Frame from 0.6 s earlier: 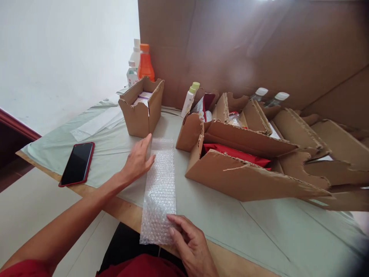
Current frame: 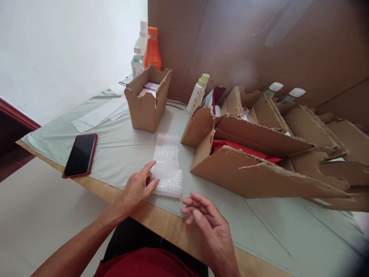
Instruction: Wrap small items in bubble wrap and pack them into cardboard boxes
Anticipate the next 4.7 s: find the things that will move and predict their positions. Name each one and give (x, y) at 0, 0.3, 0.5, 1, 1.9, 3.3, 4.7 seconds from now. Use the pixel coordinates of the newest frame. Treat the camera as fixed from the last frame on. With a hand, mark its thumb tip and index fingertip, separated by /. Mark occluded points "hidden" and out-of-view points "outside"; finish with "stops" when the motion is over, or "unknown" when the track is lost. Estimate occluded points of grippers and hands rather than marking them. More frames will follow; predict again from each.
cardboard box with red snack bags: (259, 165) (259, 165) (259, 165) (259, 165) (259, 165) (259, 165) (258, 173)
bubble wrap sheet: (166, 168) (166, 165) (165, 165) (167, 175) (166, 187) (166, 188) hidden
left hand: (157, 180)/(158, 163) (155, 178)/(157, 160) (154, 185)/(158, 166) (153, 189)/(161, 179) (156, 199)/(164, 186) (168, 197)/(169, 183) (213, 170)/(224, 172)
right hand: (195, 206)/(190, 192) (176, 200)/(167, 187) (174, 193)/(165, 188) (181, 200)/(173, 192) (176, 202)/(170, 194) (174, 205)/(170, 195) unknown

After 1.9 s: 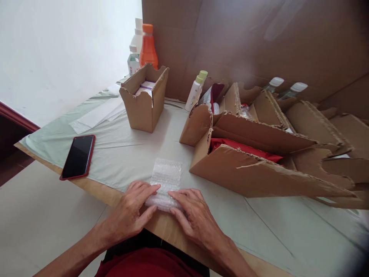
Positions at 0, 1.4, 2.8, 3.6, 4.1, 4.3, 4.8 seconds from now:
cardboard box with red snack bags: (259, 164) (259, 164) (263, 171) (264, 166) (256, 167) (274, 199) (224, 179)
bubble wrap sheet: (164, 187) (163, 189) hidden (217, 155) (219, 174) (219, 184) (219, 184)
left hand: (153, 200)/(161, 186) (165, 198)/(166, 184) (210, 170)/(221, 172) (211, 168)/(224, 164) (221, 165)/(212, 144) (214, 201)/(206, 176) (167, 190)/(166, 175)

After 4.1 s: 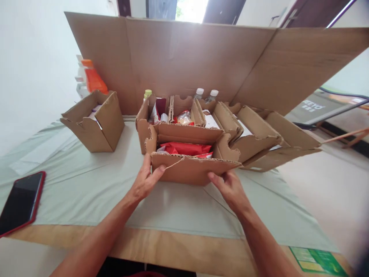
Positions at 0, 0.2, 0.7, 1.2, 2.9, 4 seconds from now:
cardboard box with red snack bags: (190, 158) (203, 179) (161, 174) (89, 169) (128, 122) (115, 119)
cardboard box with purple-and-white packs: (95, 122) (95, 122) (95, 122) (95, 122) (95, 122) (108, 163)
bubble wrap sheet: (166, 172) (168, 181) (168, 181) (168, 181) hidden hidden
left hand: (164, 164)/(159, 148) (163, 197)/(158, 177) (121, 201)/(123, 187) (93, 218)/(71, 198) (146, 142)/(130, 135) (89, 178)/(72, 161)
right hand: (211, 172)/(212, 163) (221, 200)/(222, 203) (182, 185)/(182, 170) (128, 152)/(138, 133) (137, 152)/(138, 152) (143, 147)/(143, 149)

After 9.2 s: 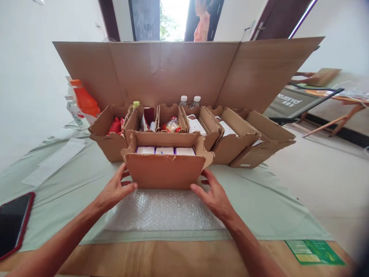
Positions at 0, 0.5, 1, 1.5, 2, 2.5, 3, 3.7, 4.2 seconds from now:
cardboard box with purple-and-white packs: (165, 163) (207, 163) (206, 159) stops
bubble wrap sheet: (164, 211) (164, 211) (163, 212) (169, 211) (174, 211) (149, 242) (144, 240) (141, 206) (141, 210)
left hand: (136, 182)/(134, 163) (175, 180)/(173, 161) (148, 207)/(159, 197) (119, 218)/(125, 202) (133, 206)/(131, 202) (130, 174)/(134, 161) outside/(128, 271) (128, 231)/(126, 206) (126, 237)/(132, 220)
right hand: (194, 184)/(196, 170) (220, 179)/(223, 179) (201, 211)/(195, 201) (216, 218)/(212, 205) (212, 206)/(214, 208) outside/(166, 240) (160, 267)/(156, 264) (156, 245)/(145, 237) (153, 239)/(146, 231)

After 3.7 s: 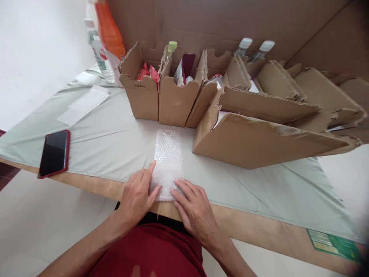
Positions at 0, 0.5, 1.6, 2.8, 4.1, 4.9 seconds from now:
bubble wrap sheet: (168, 166) (169, 170) (166, 170) (191, 189) (194, 186) (171, 175)
left hand: (156, 183)/(156, 163) (154, 187)/(160, 176) (153, 171)/(154, 160) (182, 187)/(185, 174) (147, 166)/(139, 164) (173, 172)/(169, 156)
right hand: (181, 200)/(172, 191) (180, 196)/(175, 188) (173, 181)/(168, 170) (195, 203)/(194, 191) (250, 192)/(249, 177) (192, 173)/(188, 157)

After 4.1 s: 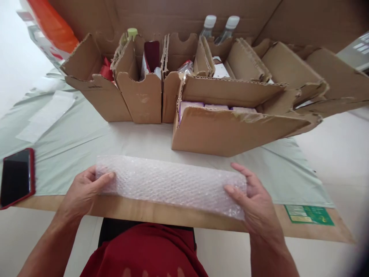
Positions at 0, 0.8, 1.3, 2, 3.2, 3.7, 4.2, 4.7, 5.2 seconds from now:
cardboard box with purple-and-white packs: (234, 121) (234, 121) (234, 121) (234, 121) (234, 121) (234, 121) (234, 121) (233, 123) (156, 124)
bubble wrap sheet: (172, 185) (149, 177) (147, 175) (148, 177) (261, 66) (230, 116) (229, 109) stops
left hand: (118, 173)/(113, 172) (146, 175)/(145, 157) (121, 174)/(126, 159) (120, 168)/(123, 160) (182, 85)/(202, 78) unknown
right hand: (224, 181)/(226, 165) (158, 175)/(158, 157) (159, 178)/(152, 172) (178, 170)/(182, 172) (344, 70)/outside (265, 114)/(274, 114) (264, 105)/(256, 117) (272, 135)/(271, 124) (212, 149)/(214, 129)

